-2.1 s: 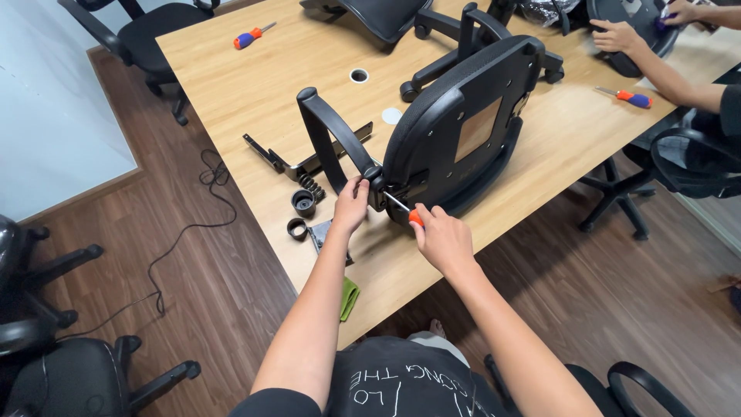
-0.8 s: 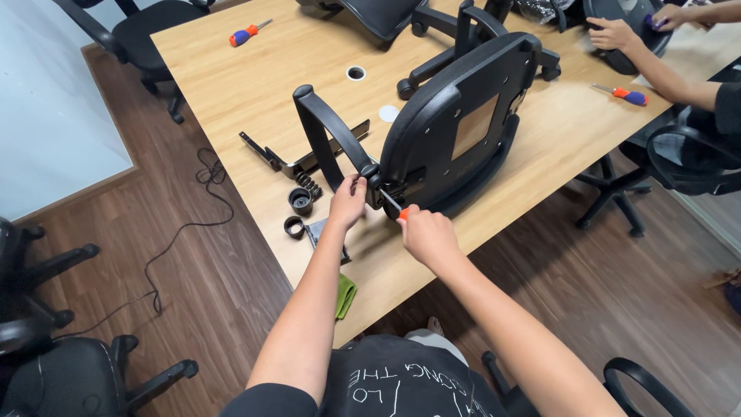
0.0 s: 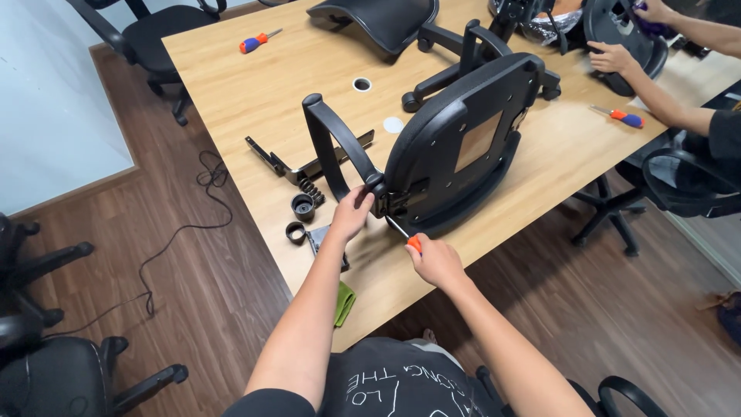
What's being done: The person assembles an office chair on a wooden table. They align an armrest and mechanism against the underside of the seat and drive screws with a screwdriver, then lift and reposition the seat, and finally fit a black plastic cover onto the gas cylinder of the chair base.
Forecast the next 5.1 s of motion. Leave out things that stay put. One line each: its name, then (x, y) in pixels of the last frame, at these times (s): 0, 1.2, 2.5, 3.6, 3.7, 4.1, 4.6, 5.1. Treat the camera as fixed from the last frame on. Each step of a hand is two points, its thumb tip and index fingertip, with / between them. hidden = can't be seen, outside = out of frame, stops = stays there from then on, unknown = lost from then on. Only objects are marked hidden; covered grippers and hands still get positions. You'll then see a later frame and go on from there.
orange and blue screwdriver: (412, 241) (411, 233) (530, 101) (486, 147) (460, 175) (388, 250) (354, 248) (365, 249)
left hand: (371, 195)/(367, 187) (376, 198)/(365, 188) (420, 142)/(409, 106) (440, 152)/(422, 130) (426, 168)/(414, 158) (357, 217)/(349, 216) (329, 223)/(323, 222) (401, 143)/(381, 135)
right hand: (408, 247)/(417, 244) (405, 238)/(412, 243) (517, 112)/(518, 95) (479, 160)/(472, 141) (457, 189)/(447, 173) (391, 258)/(383, 253) (353, 255)/(356, 243) (399, 193)/(394, 190)

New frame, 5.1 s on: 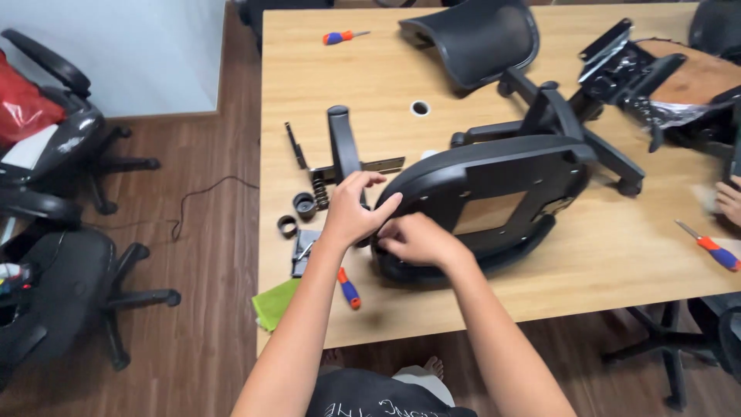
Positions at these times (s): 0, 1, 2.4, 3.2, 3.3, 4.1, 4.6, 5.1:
black chair seat with armrests: (486, 208) (475, 219) (414, 88) (383, 45) (384, 49) (381, 64) stops
left hand: (397, 198)/(383, 181) (404, 174)/(394, 178) (316, 19)/(314, 43) outside outside outside/(306, 1) outside (317, 16)/(310, 10)
right hand: (384, 245)/(384, 239) (532, 174)/(547, 150) (470, 34)/(489, 11) outside outside (423, 12)/(447, 8) (419, 13)/(441, 6) (443, 30)/(461, 4)

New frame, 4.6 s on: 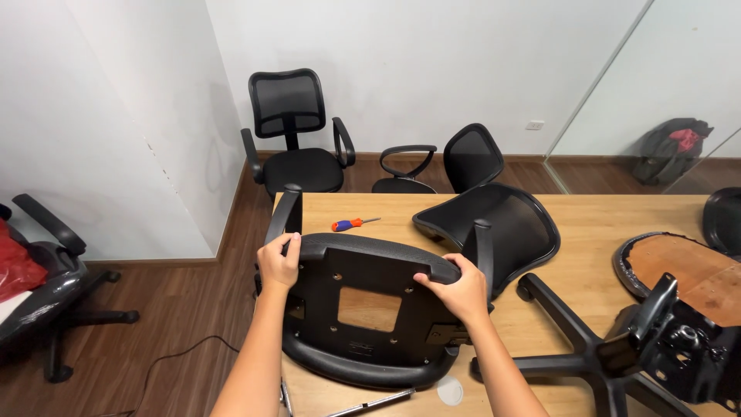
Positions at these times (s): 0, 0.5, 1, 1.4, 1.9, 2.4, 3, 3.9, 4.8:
five-legged chair base with mechanism: (604, 361) (604, 361) (604, 361) (604, 361) (605, 384) (610, 389) outside (583, 398) (583, 398)
left hand: (297, 235)/(296, 235) (304, 277)/(297, 265) (419, 407)/(417, 400) outside outside outside outside outside outside
right hand: (417, 278)/(441, 265) (443, 302)/(463, 274) (519, 397)/(520, 388) outside/(659, 414) outside/(738, 390) outside outside outside outside

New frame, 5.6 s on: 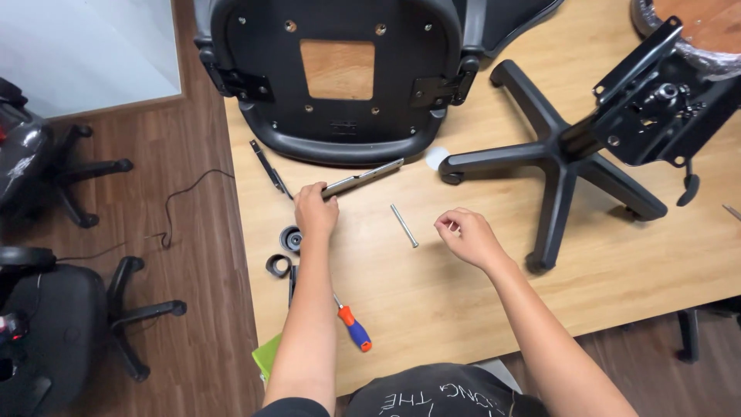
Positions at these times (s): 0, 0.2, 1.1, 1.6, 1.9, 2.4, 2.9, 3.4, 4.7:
L-shaped metal bracket: (338, 186) (330, 189) (311, 202) stops
large black plastic knob: (292, 240) (292, 240) (301, 244) (311, 234) (333, 224) (366, 236) (398, 216) (388, 213) (384, 227)
round metal washer: hidden hidden (294, 249) (302, 239) (327, 228) (337, 236) (347, 243) (335, 235) (360, 236)
left hand: (333, 198)/(324, 184) (335, 201)/(325, 183) (302, 259)/(274, 239) (311, 251)/(283, 231) (337, 242)/(311, 217) (337, 222)/(363, 225) (332, 241)/(350, 219) (320, 238)/(332, 218) (361, 251)/(349, 225)
right hand: (440, 226)/(439, 227) (422, 228)/(421, 228) (320, 242)/(335, 236) (314, 262)/(307, 220) (334, 241)/(326, 209) (377, 248)/(361, 227) (407, 244)/(391, 204) (398, 244)/(381, 204) (400, 255)/(373, 220)

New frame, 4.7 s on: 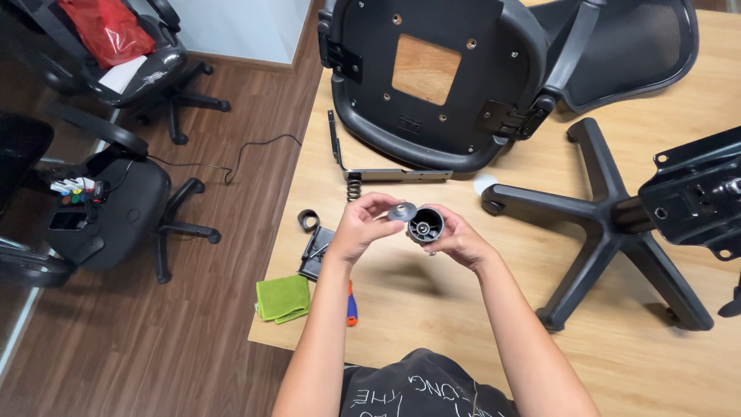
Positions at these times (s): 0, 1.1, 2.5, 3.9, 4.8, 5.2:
large black plastic knob: (425, 226) (424, 219) (424, 217) (424, 219) (399, 229) (401, 228)
round metal washer: (402, 212) (422, 221) (424, 218) hidden hidden hidden
black coil spring: (353, 188) (353, 188) (356, 192) (418, 209) (397, 221) (398, 222)
small black plastic sleeve: (308, 220) (308, 220) (308, 220) (308, 220) (326, 230) (326, 229)
left hand: (397, 224)/(396, 200) (422, 236)/(421, 209) (364, 200)/(351, 199) (426, 217)/(410, 200) (343, 238)/(320, 224) (336, 235)/(316, 222)
right hand: (428, 250)/(418, 211) (424, 242)/(423, 201) (421, 236)/(427, 202) (419, 240)/(422, 204) (398, 249)/(399, 213) (399, 248)/(401, 211)

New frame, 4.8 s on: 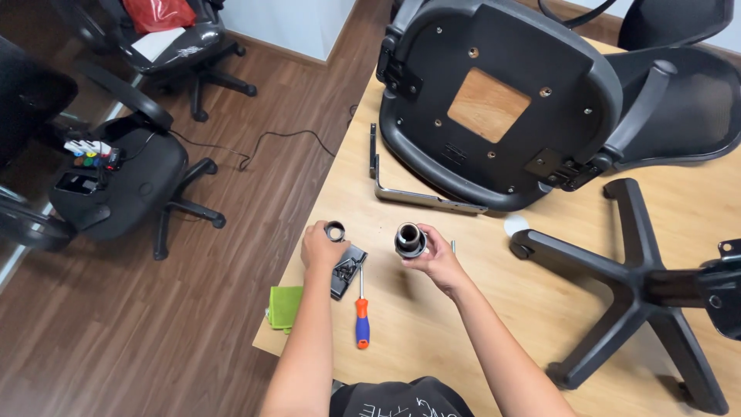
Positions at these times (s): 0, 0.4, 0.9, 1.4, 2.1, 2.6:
large black plastic knob: (410, 243) (411, 243) (421, 239) (420, 238) (404, 232) (357, 219)
small black plastic sleeve: (333, 232) (332, 231) (372, 212) (404, 223) (398, 224) (354, 215)
left hand: (350, 243)/(329, 225) (342, 238)/(325, 222) (382, 218)/(367, 187) (411, 241)/(413, 201) (406, 248)/(405, 217) (366, 229)/(358, 204)
right hand: (406, 263)/(412, 227) (407, 263)/(414, 226) (413, 259)/(424, 223) (409, 258)/(420, 220) (399, 248)/(407, 212) (386, 250)/(399, 215)

